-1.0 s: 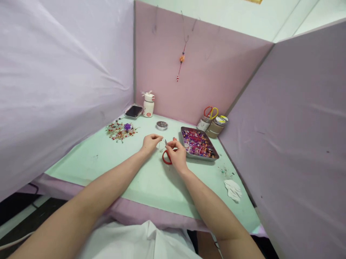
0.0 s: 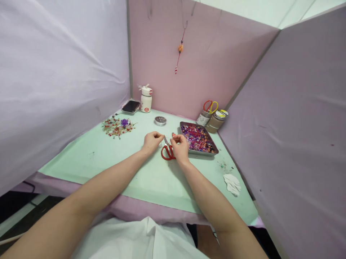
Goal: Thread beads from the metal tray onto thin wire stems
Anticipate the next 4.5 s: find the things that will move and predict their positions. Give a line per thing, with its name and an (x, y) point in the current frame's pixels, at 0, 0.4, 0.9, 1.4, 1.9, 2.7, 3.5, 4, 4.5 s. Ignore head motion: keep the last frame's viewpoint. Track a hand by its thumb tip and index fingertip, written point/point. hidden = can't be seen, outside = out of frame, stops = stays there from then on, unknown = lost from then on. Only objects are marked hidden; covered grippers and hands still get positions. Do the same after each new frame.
thin gold wire stem: (165, 142) (166, 141) (167, 139) (168, 140) (172, 144) (174, 141) (171, 139) stops
left hand: (164, 136)/(163, 138) (166, 137)/(165, 139) (169, 137)/(169, 137) (171, 140)/(171, 141) (173, 145)/(172, 145) (172, 145)/(172, 145) (171, 137)/(172, 138) (172, 139)/(172, 140) (170, 137)/(170, 138)
right hand: (172, 139)/(174, 138) (170, 139)/(172, 139) (167, 140)/(169, 137) (169, 139)/(168, 137) (182, 130)/(182, 130) (184, 131)/(184, 133) (174, 133)/(173, 134) (172, 138)/(172, 140) (171, 137)/(172, 138)

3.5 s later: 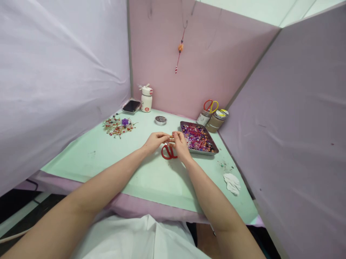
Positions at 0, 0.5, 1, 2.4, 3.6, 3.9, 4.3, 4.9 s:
right hand: (174, 133)/(173, 133) (172, 137)/(172, 139) (171, 136)/(172, 137) (169, 138)/(169, 140) (177, 135)/(177, 136) (177, 134)/(177, 136) (175, 134)/(175, 137) (174, 135)/(175, 136)

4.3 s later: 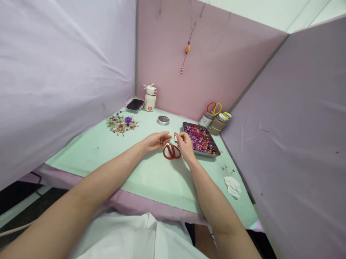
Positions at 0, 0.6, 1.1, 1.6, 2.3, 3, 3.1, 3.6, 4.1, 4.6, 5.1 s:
left hand: (170, 132)/(170, 136) (171, 136)/(169, 137) (169, 135)/(168, 136) (171, 138)/(169, 139) (170, 139)/(168, 140) (167, 136)/(164, 136) (167, 136)/(165, 136) (171, 139)/(171, 140) stops
right hand: (178, 135)/(178, 137) (177, 135)/(178, 136) (171, 139)/(172, 135) (171, 139)/(172, 144) (171, 138)/(172, 143) (172, 140)/(170, 143) (172, 140)/(171, 143) (176, 136)/(174, 136) (173, 137)/(173, 140) (172, 138)/(172, 142) (172, 140)/(172, 144)

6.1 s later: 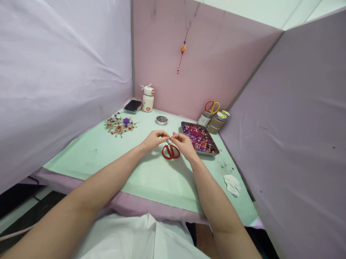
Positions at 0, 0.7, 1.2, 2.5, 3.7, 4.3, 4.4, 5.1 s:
thin gold wire stem: (170, 138) (171, 139) (170, 139) (162, 141) (161, 144) (163, 143) (165, 141) (172, 140)
right hand: (171, 139)/(172, 140) (173, 138)/(173, 137) (174, 141)/(173, 139) (157, 151)/(156, 154) (166, 140)/(166, 144) (167, 139)/(169, 140) (168, 139)/(170, 138) (175, 134)/(175, 135)

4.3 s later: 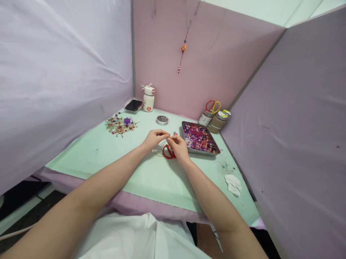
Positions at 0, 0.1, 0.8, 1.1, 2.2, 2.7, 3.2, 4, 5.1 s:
thin gold wire stem: (163, 142) (165, 141) (172, 139) (173, 140) (169, 145) (167, 145) (162, 148) (167, 148) (169, 148)
left hand: (170, 135)/(170, 135) (169, 136)/(170, 136) (171, 139)/(172, 139) (173, 142)/(172, 142) (172, 141)/(173, 141) (172, 141)/(173, 141) (171, 137)/(172, 136) stops
right hand: (168, 138)/(169, 140) (168, 138)/(171, 137) (176, 133)/(176, 135) (191, 126)/(190, 128) (173, 135)/(175, 136) (169, 138)/(171, 140) (175, 134)/(174, 134) (172, 137)/(173, 139) (171, 138)/(170, 135)

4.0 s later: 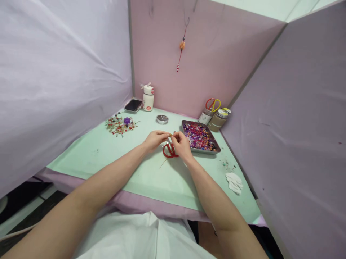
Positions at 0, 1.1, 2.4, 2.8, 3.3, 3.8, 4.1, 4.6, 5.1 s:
thin gold wire stem: (167, 147) (169, 147) (171, 146) (171, 146) (172, 146) (172, 145) (171, 143) (172, 131) (177, 128)
left hand: (171, 135)/(171, 135) (169, 135)/(169, 135) (169, 136)/(169, 136) (168, 135)/(168, 135) (167, 136)/(170, 136) (170, 136)/(169, 138) (168, 134)/(167, 136) (162, 128)/(160, 130) (158, 127)/(155, 128)
right hand: (172, 136)/(172, 138) (171, 137)/(170, 134) (178, 133)/(178, 134) (178, 134)/(179, 135) (178, 133)/(179, 134) (176, 135)/(177, 136) (174, 135)/(175, 137) (186, 134)/(184, 136) (202, 129)/(199, 131)

